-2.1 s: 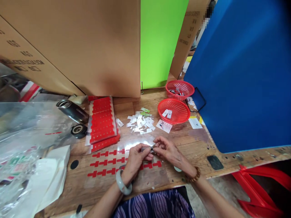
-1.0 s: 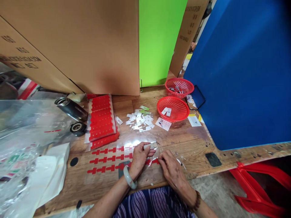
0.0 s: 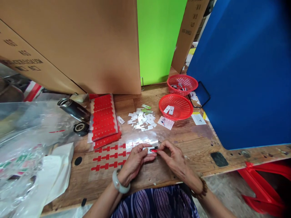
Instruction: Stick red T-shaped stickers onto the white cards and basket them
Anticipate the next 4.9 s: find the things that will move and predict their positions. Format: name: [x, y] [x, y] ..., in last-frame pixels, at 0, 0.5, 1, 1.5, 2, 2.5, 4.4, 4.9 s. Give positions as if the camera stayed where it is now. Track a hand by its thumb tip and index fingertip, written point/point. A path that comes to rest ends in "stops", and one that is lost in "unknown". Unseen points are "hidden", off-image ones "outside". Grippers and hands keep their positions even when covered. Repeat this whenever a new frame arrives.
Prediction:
white card: [121, 120] [121, 120] [121, 120] [121, 120] [121, 120] [121, 120] hidden [139, 127]
left hand: [151, 148]/[150, 146] [152, 148]/[152, 146] [156, 151]/[152, 147] [154, 150]/[151, 146] [155, 151]/[151, 146] [155, 151]/[151, 146] [150, 148]/[149, 146] [142, 139]/[145, 141]

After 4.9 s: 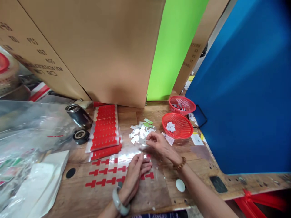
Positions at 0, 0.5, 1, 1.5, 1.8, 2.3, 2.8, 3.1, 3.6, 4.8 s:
white card: [143, 142] [143, 153] [141, 153] [139, 153] [138, 152] [139, 152] [146, 162] [148, 163] [148, 163] [150, 163]
red T-shaped sticker: hidden hidden hidden hidden [147, 158] [149, 162] [150, 165] stops
left hand: [145, 154]/[146, 157] [145, 152]/[140, 152] [143, 151]/[139, 152] [139, 152]/[137, 152] [139, 153]/[137, 151] [140, 154]/[138, 151] [145, 164]/[146, 159] [147, 165]/[147, 159] [148, 164]/[148, 159] [152, 167]/[147, 160]
right hand: [146, 142]/[146, 142] [158, 156]/[156, 156] [153, 156]/[151, 157] [153, 157]/[151, 160] [153, 160]/[152, 163] [155, 163]/[155, 166] stops

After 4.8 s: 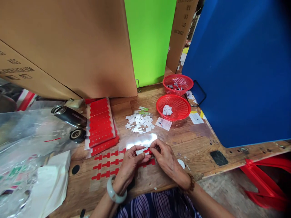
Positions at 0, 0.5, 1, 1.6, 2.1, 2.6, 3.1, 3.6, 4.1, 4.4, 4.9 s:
white card: [142, 151] [142, 152] [141, 153] [143, 153] [163, 103] stops
white card: hidden hidden hidden hidden hidden [145, 121] [142, 138] [143, 144] [148, 147] stops
red T-shaped sticker: [144, 154] [144, 154] [144, 154] [144, 154] [144, 154] [144, 154] [144, 154] [144, 154] [153, 152] stops
left hand: [149, 153]/[144, 147] [148, 153]/[144, 147] [147, 153]/[143, 148] [149, 152]/[145, 147] [154, 152]/[150, 149] [153, 148]/[151, 146] [143, 141]/[144, 141] [145, 144]/[143, 146] [150, 146]/[149, 145] stops
right hand: [152, 149]/[152, 151] [152, 148]/[151, 152] [150, 149]/[150, 151] [147, 150]/[150, 152] [151, 125]/[151, 124] [149, 124]/[149, 125] [144, 150]/[139, 148] [160, 148]/[157, 149] [161, 151]/[160, 153] [161, 151]/[157, 153] [161, 154]/[161, 159]

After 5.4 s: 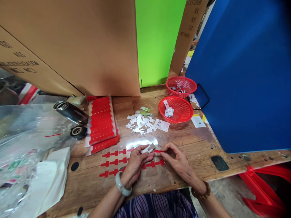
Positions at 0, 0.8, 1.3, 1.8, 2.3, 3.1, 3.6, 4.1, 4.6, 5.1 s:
white card: [148, 149] [148, 154] [148, 154] [146, 154] [146, 154] [146, 154] [146, 155] [170, 116] hidden hidden
white card: hidden hidden hidden hidden hidden hidden hidden hidden [149, 125] [148, 142]
red T-shaped sticker: [158, 151] [153, 154] [153, 154] [152, 153] [153, 154] [152, 153] [153, 153] hidden hidden hidden
left hand: [150, 153]/[148, 146] [153, 157]/[151, 149] [154, 157]/[152, 149] [153, 154]/[150, 148] [153, 155]/[149, 150] [152, 155]/[148, 150] [153, 156]/[150, 150] [151, 152]/[149, 147] [155, 151]/[152, 147] [149, 144]/[145, 139]
right hand: [162, 152]/[163, 154] [158, 153]/[158, 156] [157, 153]/[158, 156] [156, 154]/[156, 156] [156, 152]/[156, 154] [159, 145]/[159, 142] [151, 157]/[152, 154] [168, 126]/[167, 125] [153, 128]/[151, 126] [151, 140]/[151, 141]

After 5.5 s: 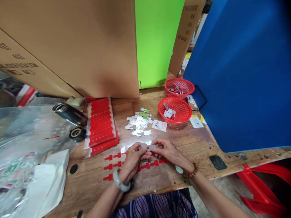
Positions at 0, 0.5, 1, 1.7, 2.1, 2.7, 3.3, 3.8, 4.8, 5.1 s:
white card: [148, 148] [150, 147] [154, 150] [155, 149] [154, 153] [152, 154] [152, 154] [150, 152] stops
red T-shaped sticker: [163, 160] [163, 160] [163, 162] [165, 163] [165, 155] [158, 154] stops
left hand: [150, 145]/[147, 147] [151, 149]/[147, 144] [159, 151]/[154, 147] [158, 150]/[153, 147] [160, 156]/[154, 149] [158, 158]/[154, 150] [158, 157]/[155, 150] [157, 153]/[153, 149] [155, 154]/[151, 149] [154, 155]/[150, 150]
right hand: [151, 147]/[151, 149] [165, 153]/[162, 154] [168, 160]/[166, 162] [169, 163]/[171, 169] [167, 155]/[170, 156] [161, 153]/[161, 155] [161, 153]/[161, 156] [160, 154]/[159, 157] [159, 151]/[158, 153] [159, 152]/[157, 153]

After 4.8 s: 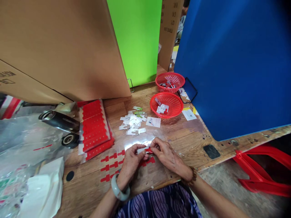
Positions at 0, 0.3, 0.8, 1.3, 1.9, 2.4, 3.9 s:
left hand: [149, 151]/[145, 146] [148, 152]/[144, 148] [148, 152]/[145, 148] [147, 155]/[144, 150] [140, 166]/[142, 154] [151, 163]/[154, 150] [153, 163]/[154, 150]
right hand: [153, 148]/[152, 150] [153, 148]/[151, 150] [152, 149]/[151, 152] [150, 148]/[150, 151] [160, 124]/[161, 118] [161, 147]/[159, 137] [157, 103]/[160, 101]

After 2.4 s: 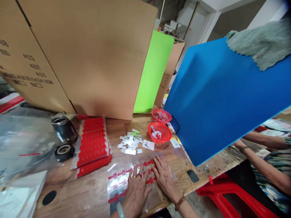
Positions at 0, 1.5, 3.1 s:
red plastic basket: [160, 133] [159, 132] [167, 109]
right hand: [155, 167]/[153, 158] [153, 129]/[155, 128] [170, 108]/[175, 108]

